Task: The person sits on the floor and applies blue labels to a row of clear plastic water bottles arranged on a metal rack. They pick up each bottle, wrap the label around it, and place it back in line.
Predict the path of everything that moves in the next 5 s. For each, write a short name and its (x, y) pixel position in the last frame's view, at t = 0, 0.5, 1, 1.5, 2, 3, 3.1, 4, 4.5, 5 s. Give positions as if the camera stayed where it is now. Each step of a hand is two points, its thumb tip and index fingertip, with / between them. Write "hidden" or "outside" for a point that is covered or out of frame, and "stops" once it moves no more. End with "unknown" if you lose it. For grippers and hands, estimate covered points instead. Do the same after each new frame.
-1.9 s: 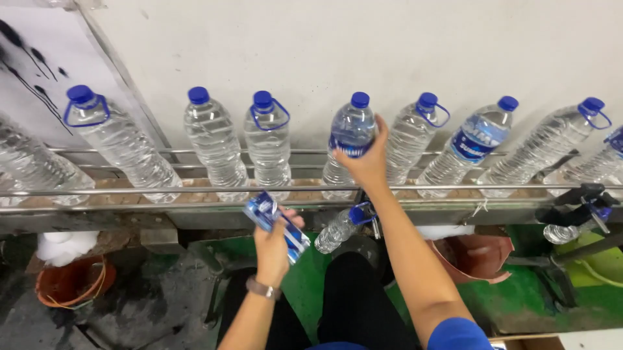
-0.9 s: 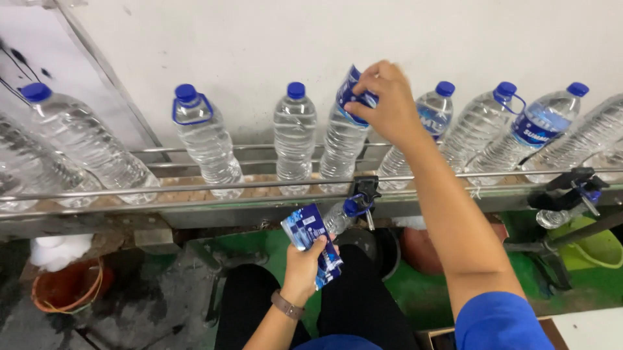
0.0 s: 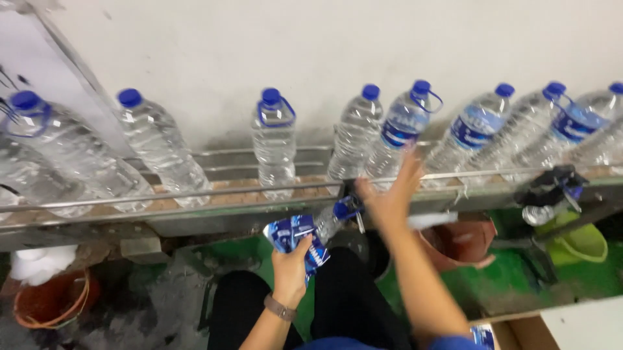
stack of blue labels: (297, 242) (297, 252) (299, 254) (303, 252) (283, 251) (295, 261) (293, 257) (296, 266) (296, 269) (300, 271)
blue sleeve label: hidden (380, 112) (365, 113) (401, 131) (512, 130) (512, 130) (512, 130) (512, 130) (512, 130) hidden
blue sleeve label: hidden hidden hidden hidden (290, 233) (358, 132) (368, 133) (547, 146) stops
blue sleeve label: hidden hidden hidden hidden hidden hidden hidden (332, 122) (325, 134) (390, 142)
left hand: (309, 236)/(307, 230) (309, 240)/(312, 245) (311, 246)/(309, 245) (318, 247)/(313, 244) (294, 238)/(298, 251) (306, 255)/(303, 251) (307, 252)/(304, 248) (309, 250)/(313, 262) (304, 261)/(305, 260) (312, 264)/(309, 260)
right hand: (357, 177)/(413, 149) (363, 128)/(367, 132) (373, 115)/(405, 70) (378, 147)/(434, 112) (309, 234)/(304, 233) (346, 151)/(393, 99) (356, 154)/(401, 101) (341, 129)/(343, 116) (356, 125)/(380, 74) (365, 155)/(418, 114)

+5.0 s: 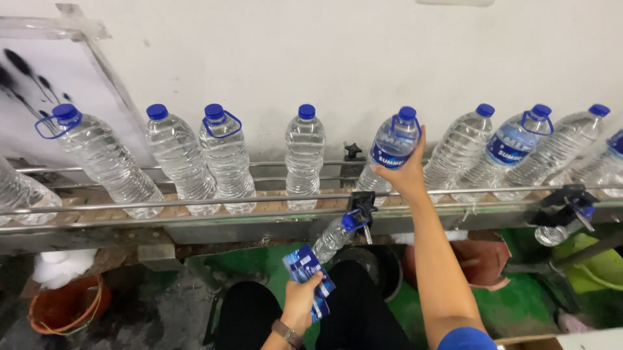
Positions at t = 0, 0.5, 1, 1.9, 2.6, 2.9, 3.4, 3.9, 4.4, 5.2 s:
stack of blue labels: (309, 279) (288, 273) (299, 278) (298, 274) (300, 283) (295, 287) (297, 292) (292, 290) (302, 296) (308, 298)
blue sleeve label: (393, 146) (433, 142) (433, 142) (433, 142) (433, 142) (433, 142) (433, 142) hidden hidden hidden
blue sleeve label: hidden (310, 249) (296, 121) (430, 144) (430, 144) (430, 144) (430, 144) (430, 144) (430, 144) hidden
blue sleeve label: hidden hidden hidden hidden (312, 118) (333, 120) (382, 147) (419, 141) stops
blue sleeve label: hidden hidden hidden hidden hidden hidden hidden (291, 262) (296, 121) (367, 142)
left hand: (320, 272)/(318, 269) (296, 258)/(299, 258) (308, 270)/(308, 267) (307, 265)/(306, 264) (311, 278)/(314, 275) (305, 281)/(305, 281) (308, 285)/(305, 283) (295, 273)/(300, 274) (308, 291)/(309, 289) (317, 295)/(315, 293)
right hand: (373, 165)/(423, 126) (312, 265)/(300, 256) (292, 144)/(295, 107) (348, 199)/(378, 174) (311, 132)/(317, 112) (335, 137)/(362, 83) (366, 163)/(420, 134) (306, 276)/(298, 271) (290, 147)/(299, 97) (343, 178)/(392, 151)

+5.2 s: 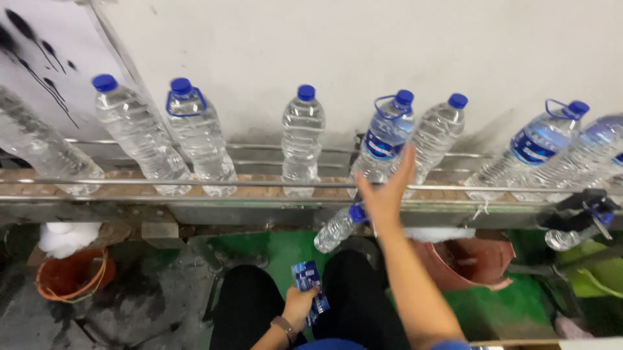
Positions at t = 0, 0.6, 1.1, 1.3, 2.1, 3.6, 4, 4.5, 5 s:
stack of blue labels: (310, 290) (291, 281) (301, 281) (303, 286) (298, 279) (301, 258) (222, 129) (288, 241) (302, 290)
blue sleeve label: hidden hidden (314, 245) (365, 99) (383, 127) (508, 139) stops
blue sleeve label: hidden hidden hidden hidden hidden (362, 172) (379, 111) (424, 125) (466, 131)
left hand: (319, 287)/(317, 285) (301, 277)/(298, 278) (307, 265)/(312, 272) (310, 278)/(312, 276) (305, 273)/(309, 273) (310, 251)/(314, 257) (265, 137)/(207, 112) (296, 231)/(304, 228) (313, 287)/(311, 285)
right hand: (355, 171)/(410, 145) (297, 272)/(296, 276) (312, 250)/(319, 256) (351, 107)/(351, 98) (361, 138)/(418, 97) (349, 200)/(352, 193) (365, 137)/(374, 85) (394, 144)/(453, 111) (324, 267)/(328, 250)

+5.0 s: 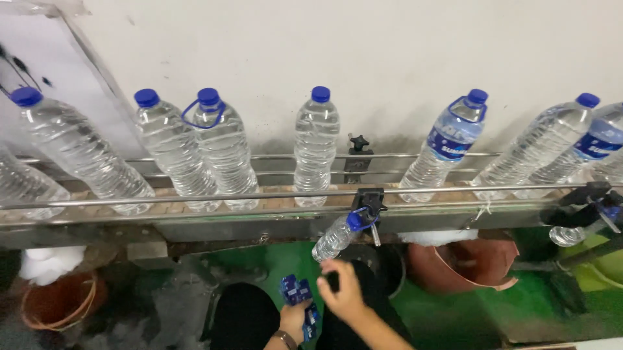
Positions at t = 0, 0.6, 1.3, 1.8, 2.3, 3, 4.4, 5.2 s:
stack of blue labels: (300, 303) (296, 292) (302, 295) (301, 297) (297, 293) stops
blue sleeve label: hidden (307, 282) (343, 112) (389, 139) (430, 139) (430, 139) (430, 139) hidden
blue sleeve label: hidden hidden hidden hidden (308, 283) (360, 118) (553, 159) (553, 159)
blue sleeve label: hidden hidden hidden hidden hidden hidden (266, 114) (361, 139)
left hand: (311, 299)/(309, 297) (297, 276)/(308, 292) (310, 291)/(307, 290) (313, 293)/(309, 296) (300, 279)/(307, 280) (310, 288)/(308, 289) (306, 284)/(307, 283) (309, 287)/(306, 289)
right hand: (321, 279)/(325, 262) (308, 287)/(302, 287) (333, 131)/(361, 66) (366, 160)/(418, 115) (311, 279)/(311, 283) (350, 132)/(382, 86) (292, 124)/(305, 86) (349, 156)/(397, 110)

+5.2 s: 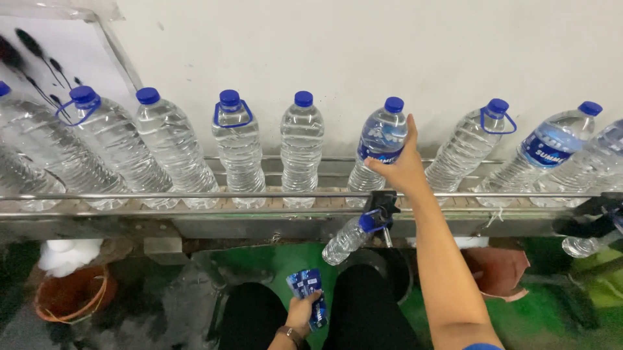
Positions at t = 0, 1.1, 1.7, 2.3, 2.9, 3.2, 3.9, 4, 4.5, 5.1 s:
stack of blue labels: (308, 295) (310, 297) (310, 297) (307, 302) (305, 302) (302, 306) (305, 294) (308, 283) (325, 272) (326, 291)
blue sleeve label: (383, 141) (559, 138) (559, 138) (559, 138) (559, 138) (559, 138) (559, 138) (559, 138) hidden hidden
blue sleeve label: hidden (344, 115) (391, 143) outside stops
blue sleeve label: hidden hidden hidden (325, 284) (430, 115) (473, 115) (507, 145) (588, 142) stops
blue sleeve label: hidden hidden hidden hidden hidden hidden hidden hidden (437, 150) (446, 122)
left hand: (320, 290)/(316, 292) (321, 292)/(319, 292) (319, 291)/(317, 293) (313, 289)/(319, 292) (317, 295)/(313, 301) (311, 300)/(304, 302) (318, 289)/(314, 289) (320, 275)/(318, 276) (336, 261)/(340, 261) (341, 285)/(336, 279)
right hand: (365, 159)/(412, 116) (332, 121)/(338, 113) (362, 164)/(414, 121) (321, 293)/(316, 291) (368, 148)/(375, 102) (392, 140)/(447, 90) (434, 157)/(505, 133) (423, 177)/(489, 150) (395, 173)/(394, 167) (415, 140)/(462, 93)

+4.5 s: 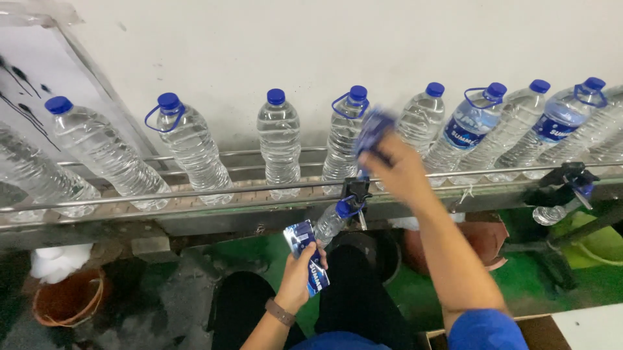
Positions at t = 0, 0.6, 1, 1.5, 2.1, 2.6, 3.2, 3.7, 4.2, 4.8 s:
stack of blue labels: (306, 255) (309, 273) (306, 266) (294, 263) (297, 280) (303, 284) (291, 293) (294, 298) (290, 294) (292, 286)
blue sleeve label: (375, 136) (399, 107) (425, 132) (498, 125) (498, 125) (498, 125) (498, 125) hidden hidden hidden
blue sleeve label: hidden hidden hidden (304, 196) (364, 114) (402, 132) (444, 131) stops
blue sleeve label: hidden hidden hidden hidden hidden hidden (298, 285) (350, 113) (370, 117) (443, 135)
left hand: (315, 244)/(320, 244) (321, 266)/(318, 261) (317, 257)/(312, 251) (304, 248)/(306, 254) (307, 271)/(300, 269) (315, 277)/(306, 275) (303, 283)/(303, 285) (301, 288)/(306, 286) (300, 288)/(295, 288) (303, 279)/(300, 279)
right hand: (361, 157)/(361, 151) (380, 123)/(423, 75) (400, 149)/(463, 127) (328, 212)/(328, 212) (377, 120)/(407, 72) (386, 148)/(439, 115) (298, 294)/(297, 280) (370, 117)/(370, 112) (376, 131)/(406, 75) (394, 180)/(429, 162)

